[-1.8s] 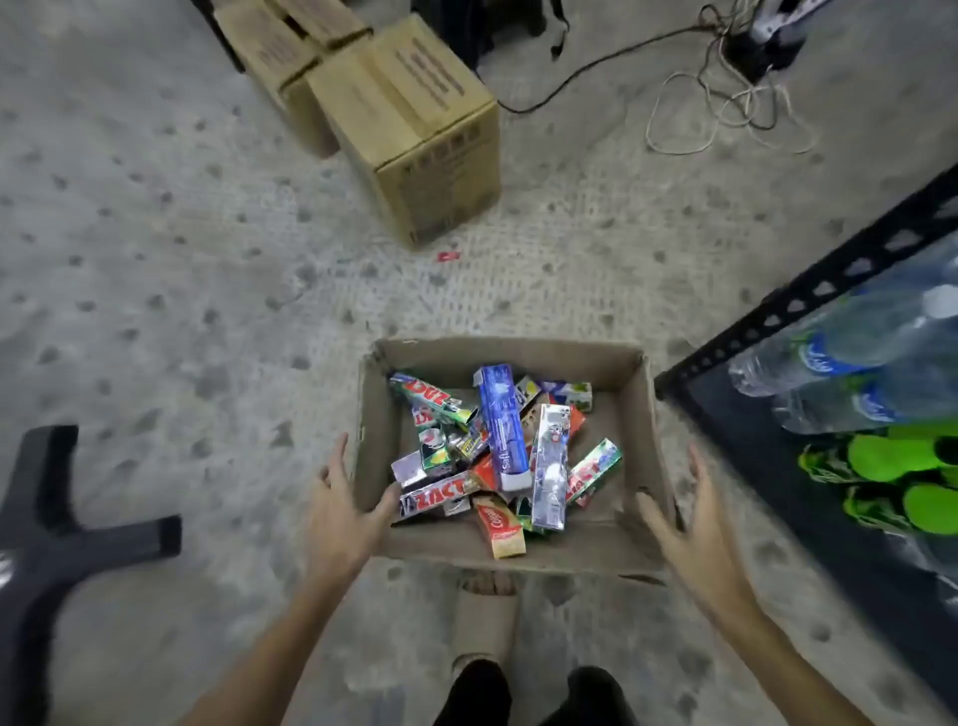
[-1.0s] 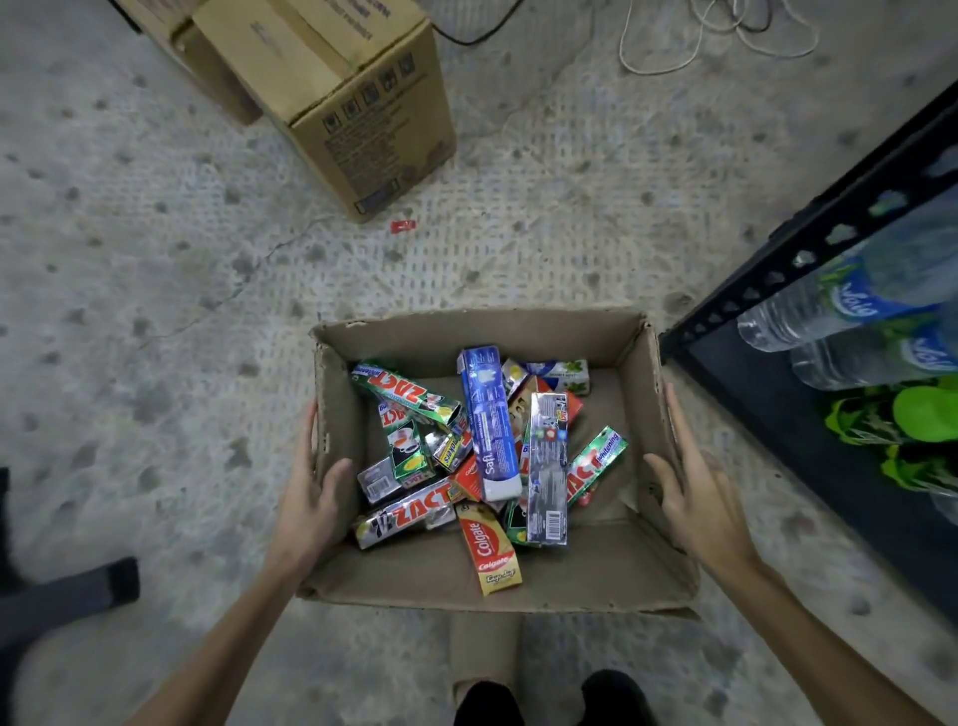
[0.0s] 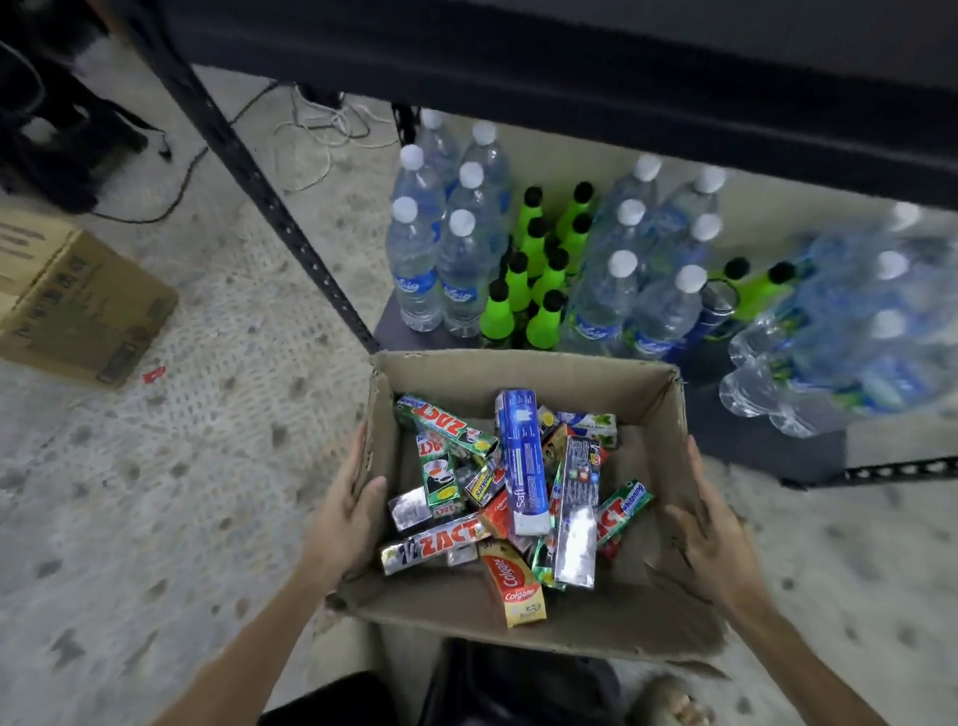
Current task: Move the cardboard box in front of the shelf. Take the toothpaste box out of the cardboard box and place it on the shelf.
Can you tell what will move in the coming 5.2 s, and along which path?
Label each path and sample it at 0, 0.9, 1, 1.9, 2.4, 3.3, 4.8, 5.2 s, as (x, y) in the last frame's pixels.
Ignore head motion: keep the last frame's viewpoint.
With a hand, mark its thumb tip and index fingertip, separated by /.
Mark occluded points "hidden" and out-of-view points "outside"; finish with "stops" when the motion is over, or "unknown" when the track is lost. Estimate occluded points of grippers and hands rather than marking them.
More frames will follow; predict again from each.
open cardboard box: (524, 504) (589, 538) (587, 544) (616, 567) (608, 573) (642, 597) stops
blue Safi toothpaste box: (522, 460) (522, 460) (522, 460) (522, 460) (522, 460) (584, 470) (567, 457) (558, 420)
silver Zact Smokers toothpaste box: (578, 510) (578, 510) (578, 510) (578, 510) (578, 510) (607, 515) (656, 483) (692, 444)
left hand: (383, 477)/(367, 428) (463, 471)/(456, 428) (456, 474)/(458, 428) (460, 473)/(460, 419) (457, 471)/(463, 418) (593, 478)/(578, 458) (566, 492)/(555, 453) (559, 477)/(550, 413)
right hand: (666, 507)/(694, 443) (684, 539)/(722, 503) (686, 540)/(720, 506) (713, 539)/(734, 501) (689, 532)/(737, 502) (598, 527)/(659, 503) (650, 516)/(705, 489) (689, 508)/(730, 460)

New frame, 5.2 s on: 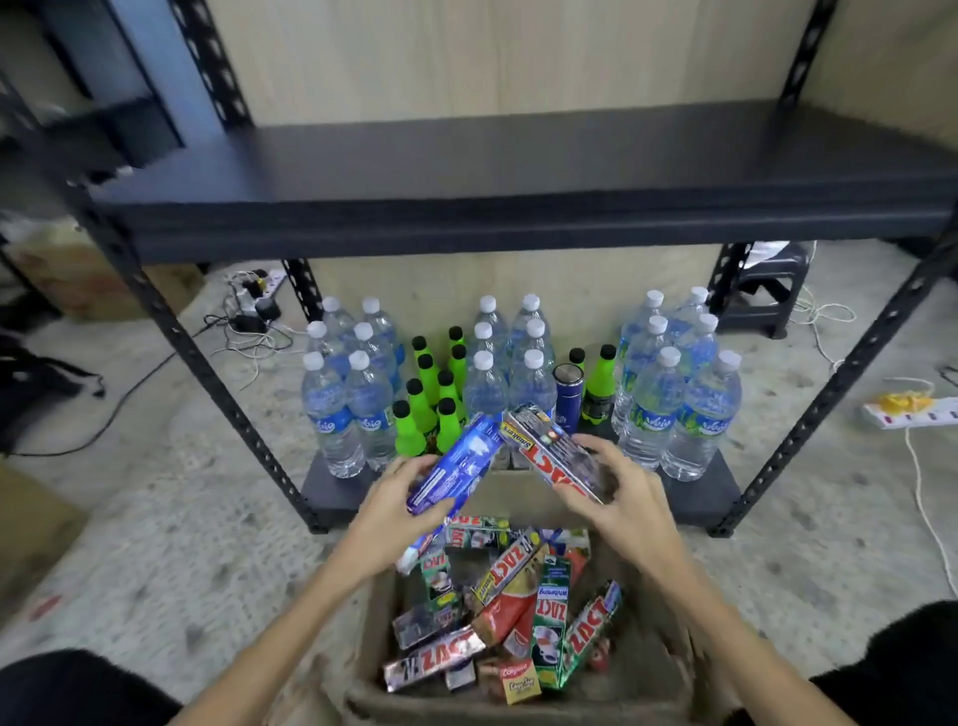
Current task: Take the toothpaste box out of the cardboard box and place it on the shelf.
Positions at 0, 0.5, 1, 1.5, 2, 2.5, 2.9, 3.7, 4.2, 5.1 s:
blue Safi toothpaste box: (454, 476) (401, 253) (453, 164) (516, 135) (523, 115) (525, 102) (517, 96) stops
silver Zact Smokers toothpaste box: (558, 457) (625, 187) (675, 126) (673, 121) (638, 108) (639, 89) (649, 86) stops
green Zact Whitening toothpaste box: (437, 573) (437, 573) (437, 573) (437, 573) (437, 573) (437, 573) (437, 573) (437, 573) (435, 557) (425, 557)
left hand: (452, 506)/(441, 464) (378, 276)/(381, 212) (439, 140)/(448, 120) (513, 126)/(518, 96) (518, 111)/(511, 85) (521, 107)/(502, 66) (522, 113)/(499, 71) (458, 489)/(445, 476) (457, 565)/(425, 551) (434, 587)/(406, 560)
right hand: (558, 492)/(572, 443) (638, 231)/(641, 147) (693, 122)/(693, 86) (692, 107)/(684, 70) (656, 101)/(662, 70) (656, 84)/(675, 48) (643, 100)/(685, 46) (535, 467)/(555, 432) (507, 570)/(500, 534) (518, 573)/(508, 537)

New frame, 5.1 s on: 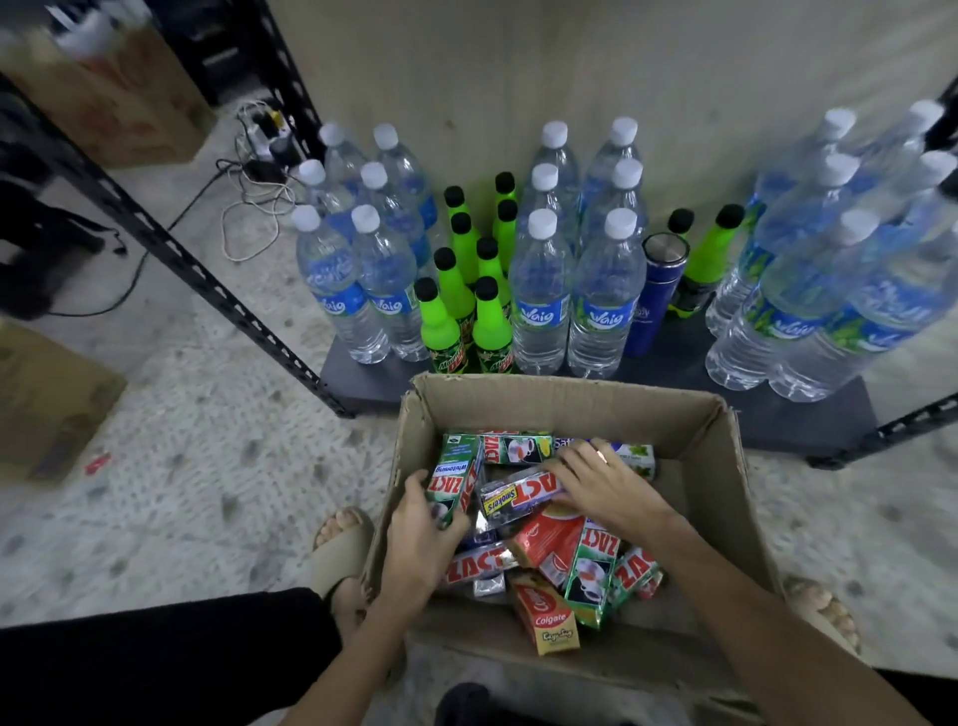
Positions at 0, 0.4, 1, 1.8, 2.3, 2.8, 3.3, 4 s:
green Zact Whitening toothpaste box: (454, 476) (466, 418) outside outside outside outside outside outside
silver Zact Smokers toothpaste box: (527, 491) (577, 436) hidden outside outside outside outside outside
left hand: (463, 513)/(431, 477) (463, 467)/(444, 404) (414, 101)/outside outside outside outside outside (604, 275)/(574, 191)
right hand: (565, 502)/(556, 459) (607, 455)/(618, 410) unknown

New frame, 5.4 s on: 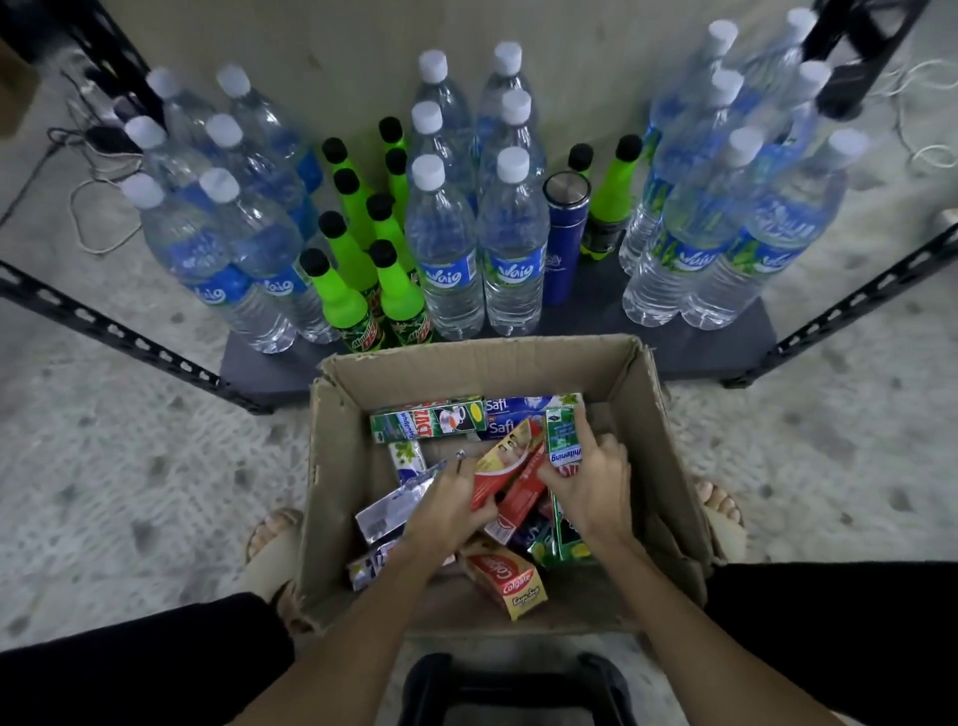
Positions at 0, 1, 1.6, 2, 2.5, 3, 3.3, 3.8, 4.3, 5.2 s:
red and cream Colgate toothpaste box: (498, 464) hidden hidden outside outside outside stops
green Zact Whitening toothpaste box: (564, 457) hidden hidden hidden outside outside stops

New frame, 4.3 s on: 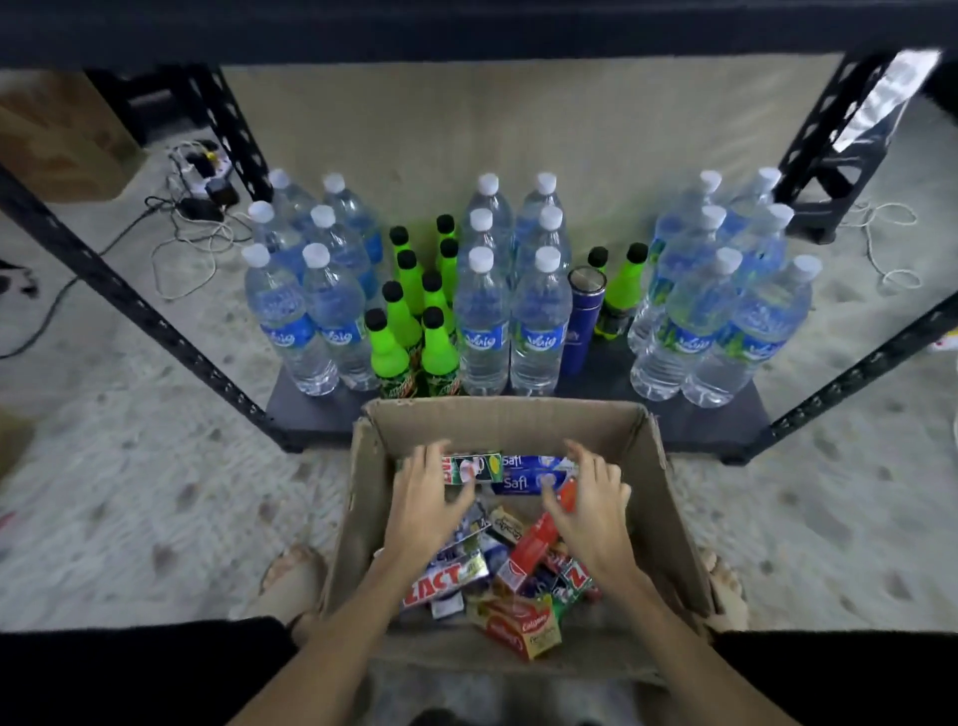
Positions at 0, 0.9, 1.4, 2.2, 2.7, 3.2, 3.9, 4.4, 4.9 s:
green Zact Whitening toothpaste box: (464, 469) (457, 468) (471, 450) (471, 106) outside outside outside outside outside
red and cream Colgate toothpaste box: (537, 539) (537, 540) (538, 484) (894, 26) outside outside outside outside outside
left hand: (471, 476)/(448, 442) (441, 492)/(451, 455) (463, 474)/(461, 434) (439, 145)/(460, 42) outside outside outside outside (594, 73)/outside
right hand: (545, 484)/(566, 444) (551, 540)/(539, 503) (551, 497)/(551, 461) (826, 150)/(845, 35) outside outside outside outside (663, 83)/outside

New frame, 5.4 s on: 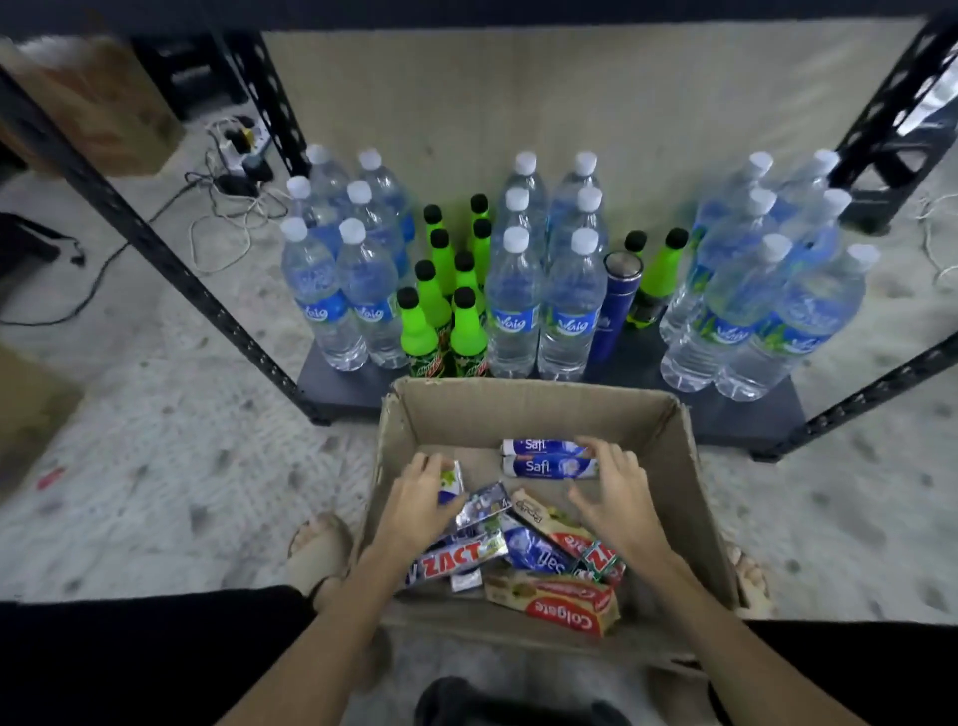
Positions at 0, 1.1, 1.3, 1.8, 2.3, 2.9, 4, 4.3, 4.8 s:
silver Zact Smokers toothpaste box: (474, 509) (480, 481) (478, 450) (464, 399) (468, 179) outside outside outside outside
red and cream Colgate toothpaste box: (555, 527) (557, 499) (556, 482) (581, 444) (846, 272) outside outside outside outside
left hand: (467, 494)/(452, 469) (466, 511)/(460, 478) (462, 478)/(456, 442) (446, 423)/(436, 380) (436, 223)/(423, 137) outside outside outside (520, 391)/(500, 346)
right hand: (566, 484)/(576, 444) (547, 520)/(561, 484) (556, 509)/(559, 461) (580, 469)/(573, 396) (780, 288)/(751, 125) outside outside outside (625, 377)/(657, 314)

